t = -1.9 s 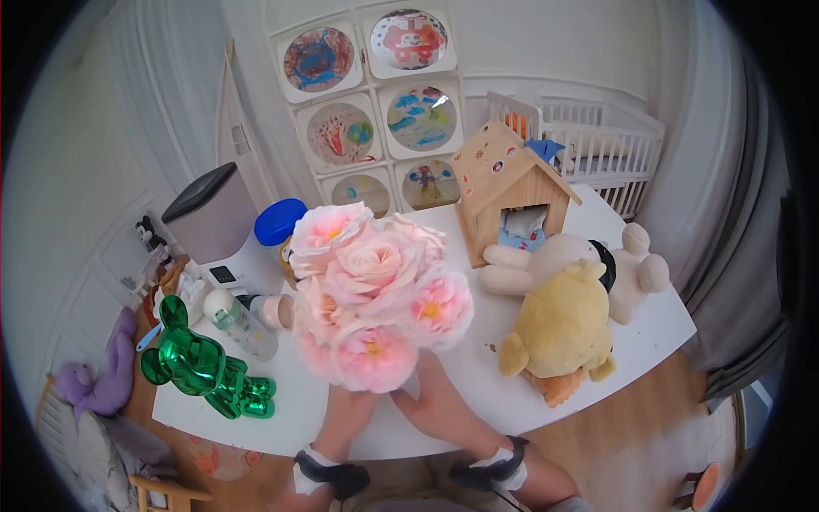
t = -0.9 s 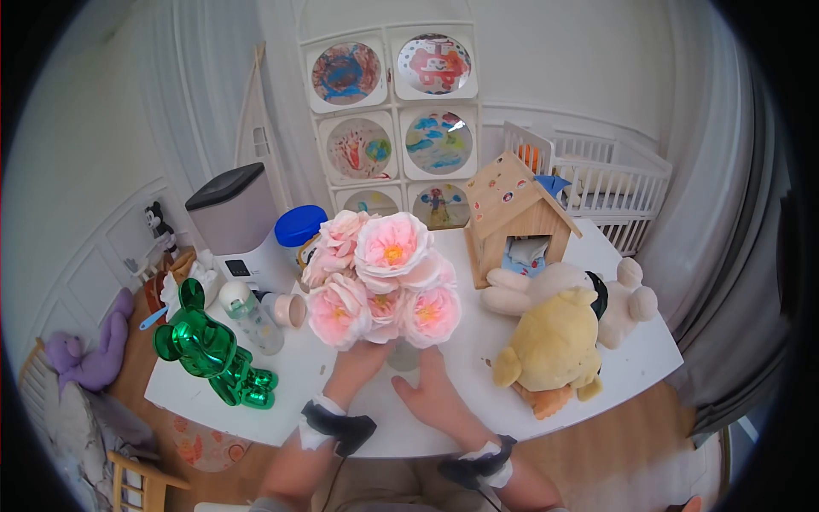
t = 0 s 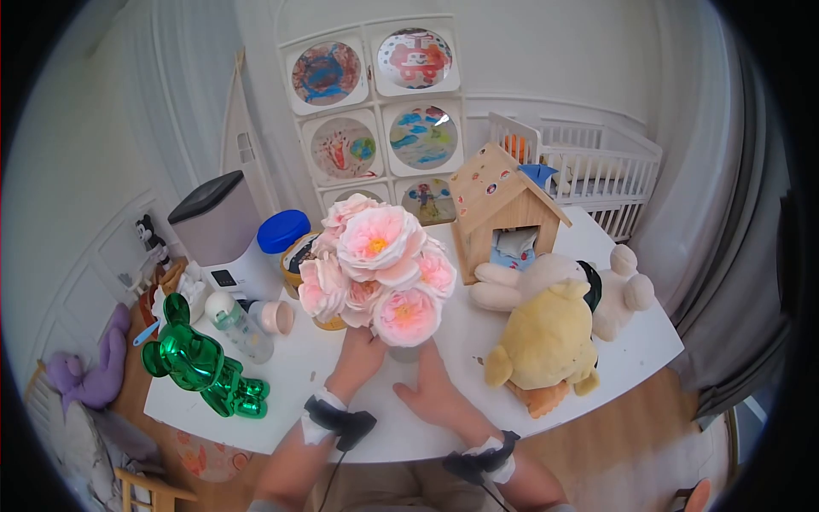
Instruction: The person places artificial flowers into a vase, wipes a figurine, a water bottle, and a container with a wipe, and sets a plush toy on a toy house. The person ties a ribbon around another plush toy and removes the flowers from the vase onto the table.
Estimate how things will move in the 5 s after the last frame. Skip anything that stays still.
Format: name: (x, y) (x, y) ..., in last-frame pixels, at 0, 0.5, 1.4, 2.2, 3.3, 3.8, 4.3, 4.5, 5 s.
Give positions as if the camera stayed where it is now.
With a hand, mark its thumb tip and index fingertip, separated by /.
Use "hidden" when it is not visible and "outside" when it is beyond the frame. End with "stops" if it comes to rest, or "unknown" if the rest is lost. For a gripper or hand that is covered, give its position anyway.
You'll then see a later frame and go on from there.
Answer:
pink artificial flower bouquet: (376, 269) (389, 233) (399, 197) (403, 194) (418, 190) stops
clear glass vase: (402, 352) (413, 308) (416, 266) (419, 262) stops
gold can with black label: (299, 275) (299, 275) (299, 275) (299, 275) (299, 275) (299, 275) (301, 274) (314, 275) (327, 300)
left hand: (390, 326)/(387, 304) (417, 279)/(406, 264) (420, 242)/(412, 225) (426, 237)/(415, 221) (437, 268)/(423, 248) (360, 423)/(360, 398) (355, 429)/(358, 406) (356, 427)/(358, 405) (306, 328)/(280, 296)
right hand: (397, 383)/(421, 329) (406, 422)/(401, 381) (408, 418)/(403, 377) (403, 422)/(399, 382) unknown

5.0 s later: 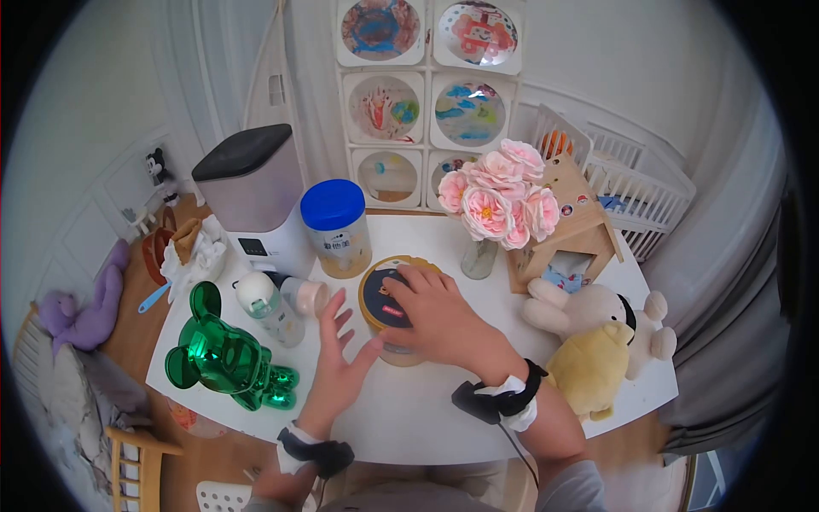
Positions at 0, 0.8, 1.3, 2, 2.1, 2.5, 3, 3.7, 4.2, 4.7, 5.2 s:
gold can with black label: (401, 311) (405, 241) stops
shiny green bear figurine: (228, 358) (228, 358) (228, 358) (228, 358) (228, 358) (228, 358) (228, 358) (225, 358) (221, 363) (248, 372) (378, 361)
left hand: (374, 340)/(341, 298) (356, 222)/(338, 189) (356, 228)/(342, 195) (357, 228)/(344, 195) (358, 228)/(345, 195) (374, 258)/(335, 216) (406, 444)/(401, 413) (259, 388)/(201, 372) (249, 383)/(230, 373) (277, 397)/(249, 377) (405, 400)/(369, 362)
right hand: (386, 327)/(394, 284) (394, 246)/(392, 218) (391, 234)/(390, 210) (404, 235)/(394, 213) (404, 235)/(394, 213) (390, 313)/(388, 270) (445, 441)/(444, 413) (447, 438)/(448, 413) (449, 434)/(451, 412) stops

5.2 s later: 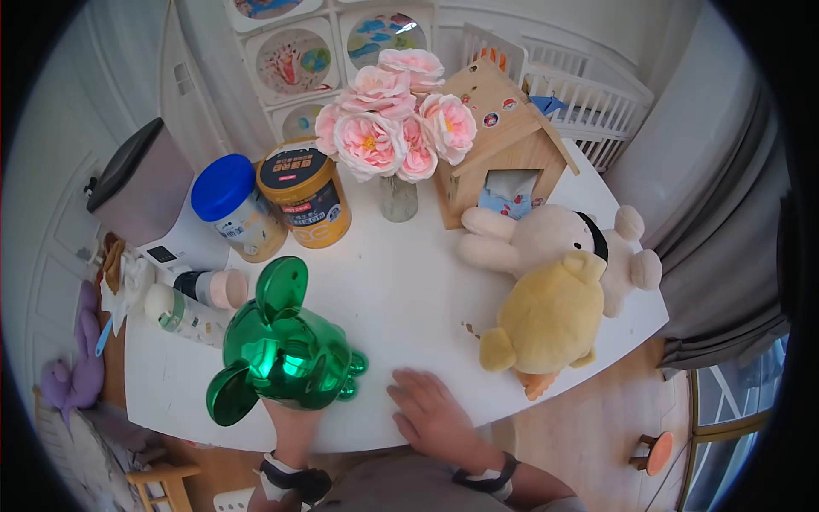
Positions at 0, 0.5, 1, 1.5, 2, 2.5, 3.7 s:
white wipe: hidden hidden hidden (517, 191) (453, 398) (392, 441) (435, 467)
left hand: (332, 387)/(283, 352) (332, 384)/(296, 347) (332, 381)/(310, 350) (336, 382)/(313, 355) (323, 393)/(283, 355) (395, 438)/(376, 397) (308, 436)/(303, 426)
right hand: (400, 415)/(395, 388) (413, 426)/(400, 395) (528, 225)/(529, 212) (527, 210)/(536, 201) (470, 405)/(466, 391) (411, 432)/(404, 415) (443, 432)/(426, 428)

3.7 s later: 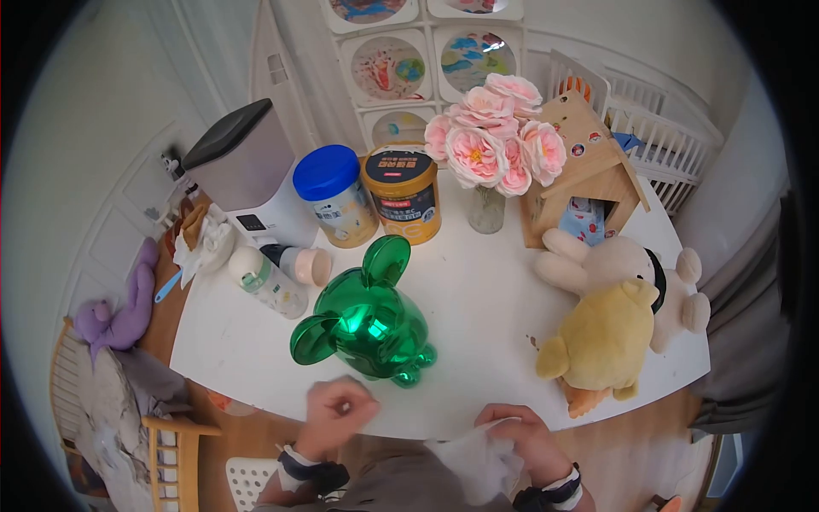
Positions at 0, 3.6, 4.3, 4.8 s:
shiny green bear figurine: (369, 321) hidden hidden (374, 345)
white wipe: (476, 461) (330, 357) (390, 400) (402, 421)
right hand: (493, 428)/(478, 422) (355, 405)/(350, 372) (404, 438)/(396, 421) (409, 446)/(411, 389)

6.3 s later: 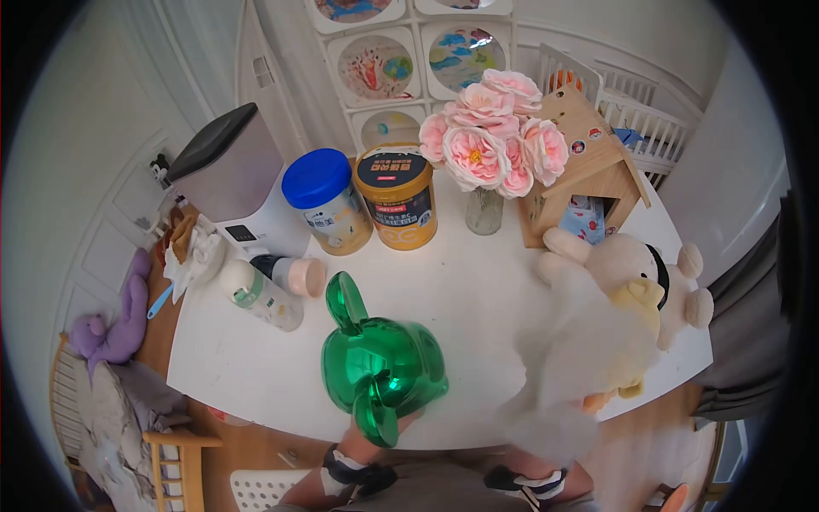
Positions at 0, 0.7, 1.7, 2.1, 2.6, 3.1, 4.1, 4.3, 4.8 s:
shiny green bear figurine: (380, 365) (370, 356) (383, 352) (370, 347) (382, 351) (372, 378) (331, 377) (320, 374) (341, 393)
white wipe: (576, 358) (381, 373) (358, 359) (360, 371) (322, 407) (386, 349) (370, 367) (367, 385) (353, 341)
left hand: (422, 404)/(419, 382) (397, 399)/(394, 394) (392, 399)/(389, 393) (393, 398)/(390, 391) (389, 397)/(385, 390) (395, 396)/(391, 388) (398, 400)/(395, 391) (395, 400)/(391, 390) (390, 397)/(386, 387)
right hand: (515, 401)/(516, 378) (425, 499)/(393, 443) (338, 428)/(326, 412) (362, 430)/(332, 421) (332, 439)/(303, 405) (435, 422)/(429, 325) (372, 399)/(365, 352) (363, 446)/(345, 390) (363, 401)/(357, 324)

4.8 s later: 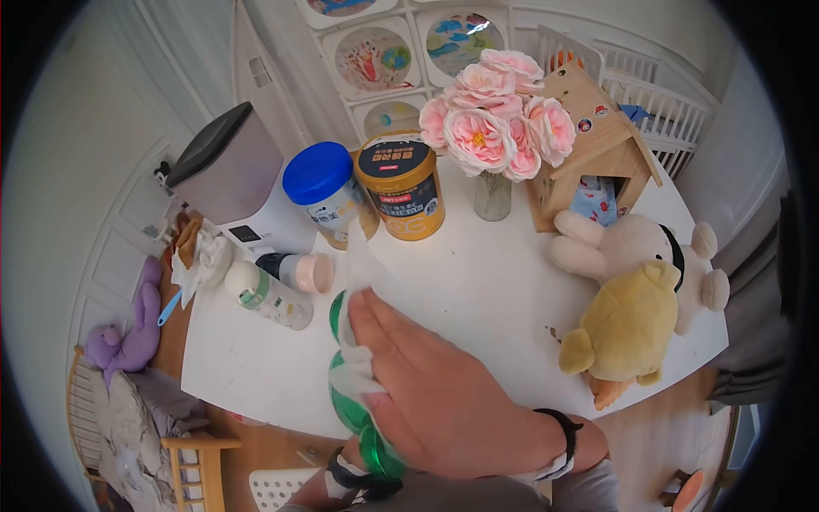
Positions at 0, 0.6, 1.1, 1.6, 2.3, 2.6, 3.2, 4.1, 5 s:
shiny green bear figurine: (354, 390) (367, 383) (376, 400) (407, 399) (401, 409) (386, 459) (366, 350) (370, 360) (337, 362)
white wipe: (356, 340) (397, 381) (337, 319) (348, 335) (418, 357) (366, 449) (408, 349) (415, 320) (370, 351)
left hand: (404, 392)/(400, 382) (412, 391)/(408, 380) (407, 390)/(402, 378) (407, 388)/(402, 375) (417, 385)/(413, 369) (412, 383)/(408, 368) (418, 384)/(413, 368) (429, 392)/(419, 365) (414, 393)/(402, 363)
right hand: (369, 403)/(359, 322) (433, 408)/(393, 345) (377, 377)/(343, 306) (346, 357)/(369, 340) (407, 375)/(384, 353) (392, 434)/(384, 426) (425, 418)/(390, 380) (424, 334)/(404, 308) (379, 369)/(380, 308)

